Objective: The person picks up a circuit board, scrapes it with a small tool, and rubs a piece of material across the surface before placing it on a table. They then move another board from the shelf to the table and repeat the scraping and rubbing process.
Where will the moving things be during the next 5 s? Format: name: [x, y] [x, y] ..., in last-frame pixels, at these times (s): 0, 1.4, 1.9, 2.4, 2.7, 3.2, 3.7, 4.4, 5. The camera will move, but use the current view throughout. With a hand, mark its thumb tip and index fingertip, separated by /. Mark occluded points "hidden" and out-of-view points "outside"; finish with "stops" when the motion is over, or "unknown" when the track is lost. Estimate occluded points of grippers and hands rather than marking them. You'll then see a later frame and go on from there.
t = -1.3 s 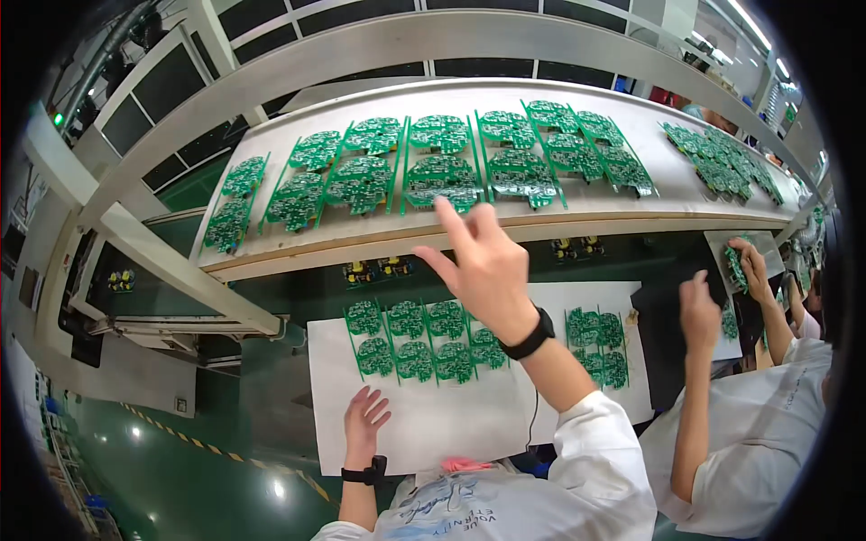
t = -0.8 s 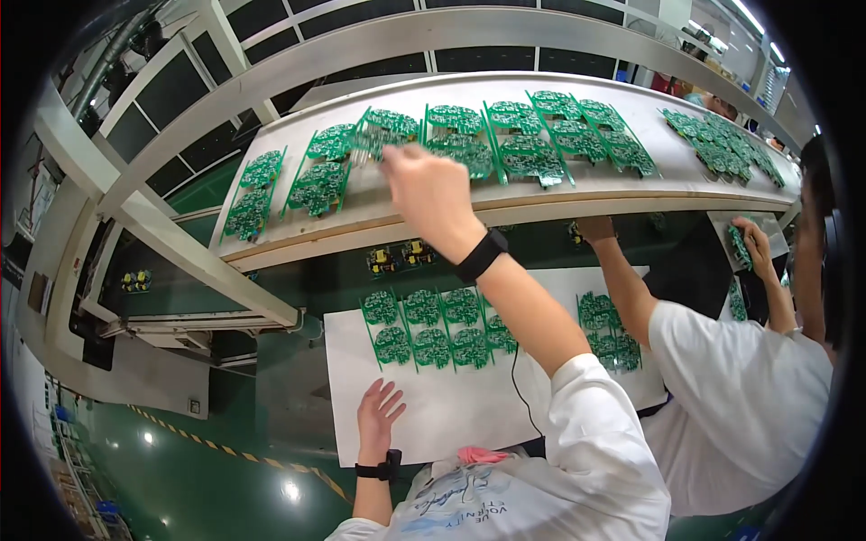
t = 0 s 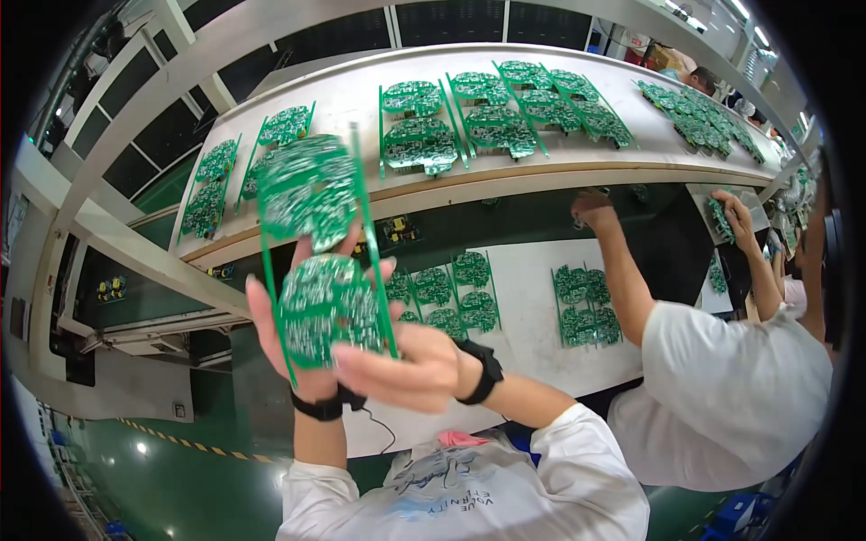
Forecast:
green twin circuit board panel: [322, 254] [261, 429] [248, 431] [316, 459] [353, 433] [352, 425] [350, 416] [354, 424] [407, 391]
yellowish lump of cleaning putty: hidden hidden hidden [400, 438] [420, 441] [380, 436] [373, 428] [375, 431] [418, 419]
green twin circuit board panel: [384, 233] [334, 304] [316, 340] stops
left hand: [247, 280]/[316, 225] [246, 455]/[252, 421] [223, 446]/[258, 389] [280, 439]/[365, 422] [308, 413]/[392, 398] unknown
right hand: [368, 373]/[353, 371] [370, 310]/[368, 318] [377, 370]/[384, 378] [404, 446]/[406, 427] [399, 464]/[393, 455] [397, 447]/[391, 433] [403, 440]/[377, 433] [409, 444]/[382, 432] [441, 450]/[423, 433]

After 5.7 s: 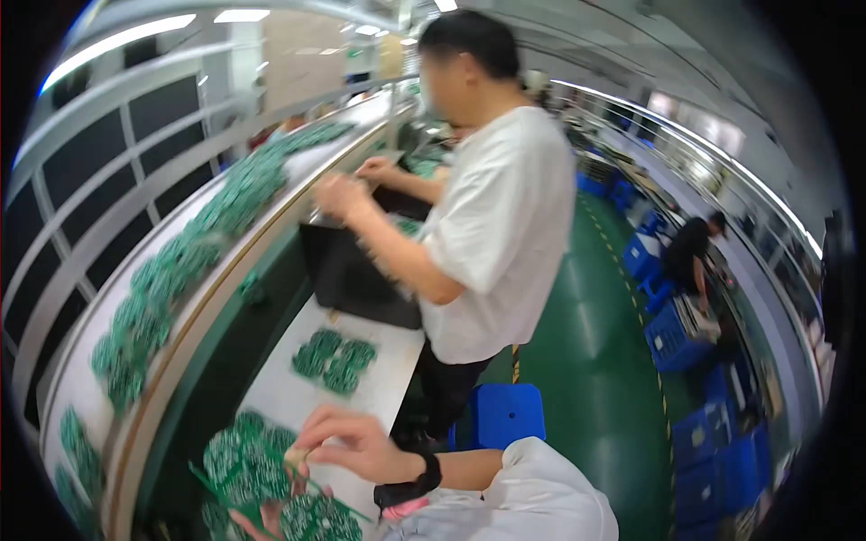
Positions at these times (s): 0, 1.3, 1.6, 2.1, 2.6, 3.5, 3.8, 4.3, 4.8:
green twin circuit board panel: [277, 494] [256, 528] [252, 530] [258, 530] [263, 531] [272, 540] [272, 536] [269, 536] [288, 528]
yellowish lump of cleaning putty: [296, 460] [265, 513] [263, 510] [269, 521] [260, 518] [259, 450] [268, 482] [289, 488] [295, 492]
left hand: [231, 512]/[252, 484] outside/[239, 487] outside/[237, 490] unknown
right hand: [309, 480]/[291, 464] [292, 511]/[269, 514] [285, 508]/[268, 512] [281, 516]/[270, 517] [278, 514]/[264, 514] [272, 459]/[259, 450] [280, 494]/[267, 483] [298, 492]/[280, 481] [306, 510]/[288, 513]

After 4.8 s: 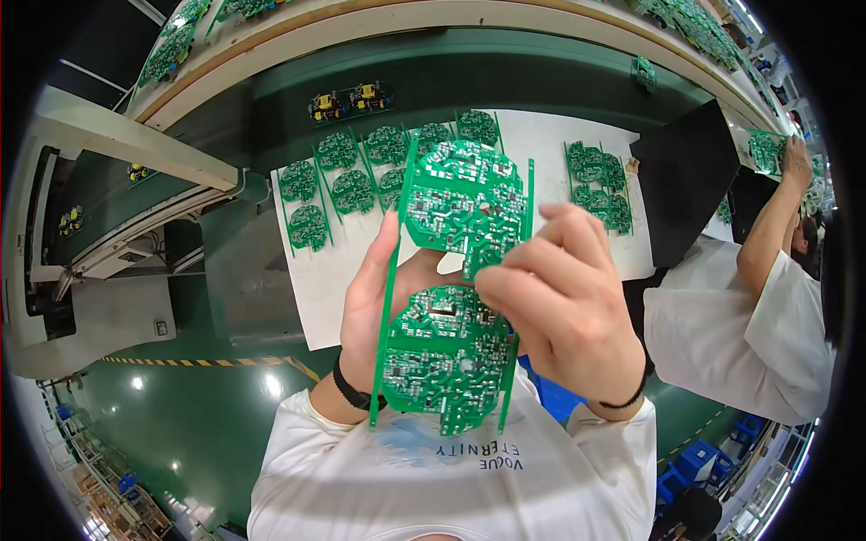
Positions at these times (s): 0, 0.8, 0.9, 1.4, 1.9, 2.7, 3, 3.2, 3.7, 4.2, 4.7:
green twin circuit board panel: [455, 281] [429, 267] [431, 272] [431, 264] [433, 308] [444, 362] [443, 358] [439, 350] [442, 369] [451, 382] [384, 255]
yellowish lump of cleaning putty: [597, 310] [601, 337] [516, 328] [450, 293] [569, 270] [620, 210] [493, 256] [640, 216] [622, 268] [533, 278] [518, 323]
left hand: [377, 214]/[481, 212] [283, 268]/[466, 193] [280, 285]/[462, 191] [337, 273]/[469, 208] [331, 261]/[492, 237] [358, 316]/[507, 308] [350, 312]/[507, 303] [355, 302]/[501, 293] [334, 321]/[506, 309] [350, 336]/[520, 330] [305, 194]/[411, 171]
right hand: [513, 299]/[497, 280] [605, 352]/[628, 336] [525, 344]/[541, 342] [483, 319]/[481, 314] [579, 283]/[591, 253] [608, 263]/[605, 230] [547, 287]/[551, 257] [641, 273]/[640, 226] [639, 306]/[642, 258] [527, 296]/[526, 266] [556, 336]/[560, 298]

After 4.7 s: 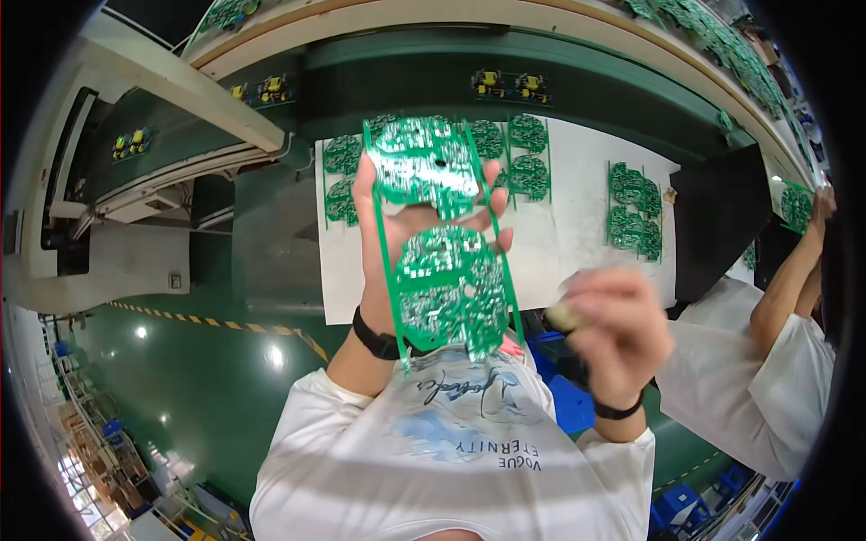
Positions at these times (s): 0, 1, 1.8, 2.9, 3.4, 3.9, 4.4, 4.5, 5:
green twin circuit board panel: [436, 233] [403, 199] [365, 191] [353, 191] [305, 244] [182, 334] [186, 319] [189, 317] [199, 311]
yellowish lump of cleaning putty: [563, 316] [560, 326] [603, 166] hidden [465, 278] [359, 328] [345, 344] [375, 351] [399, 353]
green twin circuit board panel: [511, 85] [511, 85] [511, 85] [581, 156] [577, 167] stops
left hand: [366, 159]/[474, 156] [292, 157]/[418, 103] [279, 169]/[356, 118] [269, 179]/[346, 128] [199, 310]/[249, 168] [211, 397]/[184, 290] [205, 407]/[174, 281] [206, 403]/[177, 273] [200, 390]/[192, 267]
right hand: [596, 334]/[606, 298] [523, 346]/[526, 318] [612, 160]/[604, 153] [603, 182]/[599, 191] [458, 229]/[413, 244] [359, 325]/[346, 305] [346, 362]/[328, 344] [367, 356]/[360, 339] [371, 383]/[364, 369]

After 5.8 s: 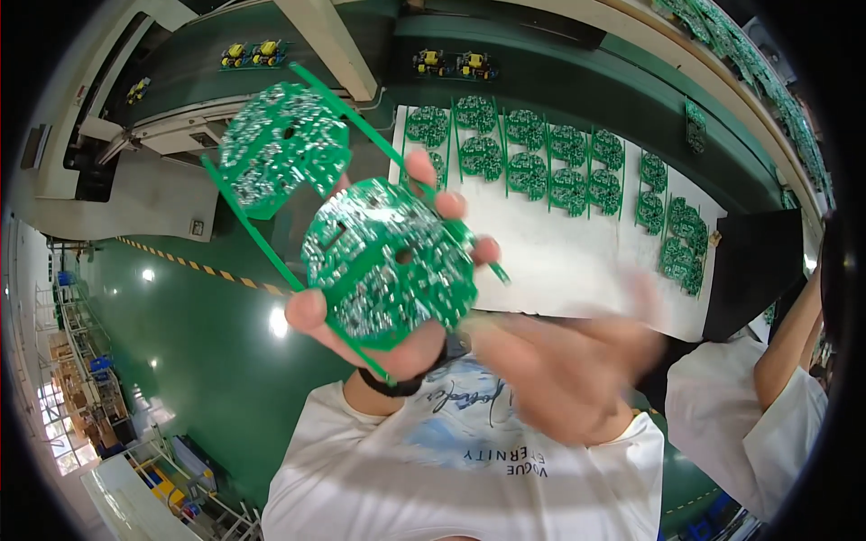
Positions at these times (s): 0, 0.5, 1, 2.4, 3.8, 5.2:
green twin circuit board panel: [341, 210] [335, 232] [339, 223] [393, 202] [455, 189] [331, 269]
yellowish lump of cleaning putty: [474, 326] [474, 336] [592, 307] [637, 371] hidden hidden
green twin circuit board panel: [452, 64] [452, 64] [452, 64] [452, 64] [452, 64] [626, 96]
left hand: [306, 317]/[345, 162] [315, 345]/[355, 165] [304, 369]/[344, 175] [343, 284]/[410, 144] [416, 185]/[445, 159] [296, 270]/[323, 248]
right hand: [509, 341]/[490, 315] [497, 343]/[485, 325] [516, 368]/[512, 342] [600, 392]/[650, 357] [634, 164]/[631, 159] [671, 192]/[661, 213]

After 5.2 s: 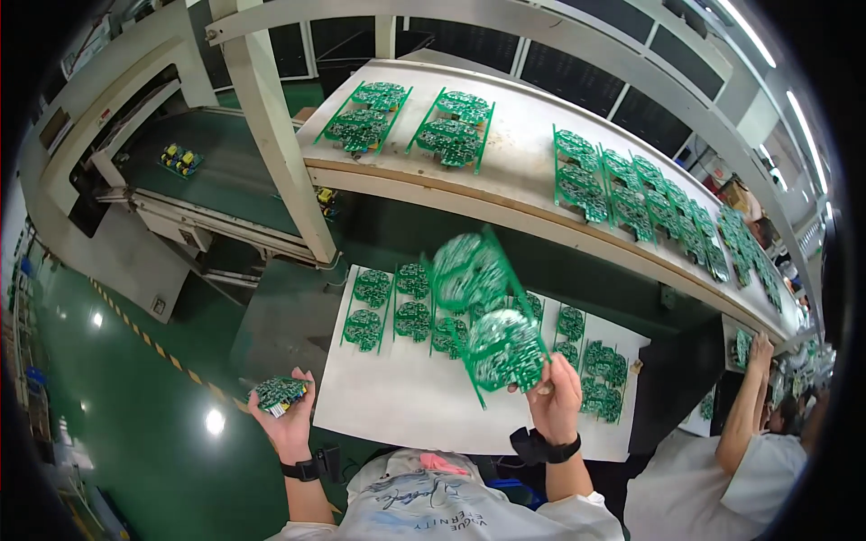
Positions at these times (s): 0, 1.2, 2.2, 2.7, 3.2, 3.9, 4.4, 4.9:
green twin circuit board panel: [280, 394] [320, 384] [318, 383] [319, 388] [334, 373] [332, 377] [331, 371] [298, 397]
yellowish lump of cleaning putty: hidden hidden hidden hidden hidden hidden [476, 427] [407, 476]
green twin circuit board panel: [487, 311] hidden hidden hidden hidden [507, 172] stops
green twin circuit board panel: [490, 325] [490, 325] [490, 325] [490, 325] [490, 325] [490, 311] [474, 354] [474, 354]
left hand: [253, 387]/[276, 375] [293, 379]/[327, 365] [293, 377]/[322, 362] [294, 380]/[325, 366] [302, 371]/[349, 352] [301, 379]/[342, 356] [291, 376]/[340, 339] [249, 416]/[311, 352]
right hand: [551, 357]/[541, 373] [538, 397]/[539, 400] [517, 414]/[519, 394] [480, 369]/[481, 358] [486, 377]/[487, 375] [488, 326]/[489, 317] [455, 414]/[456, 408] [375, 461]/[373, 454]

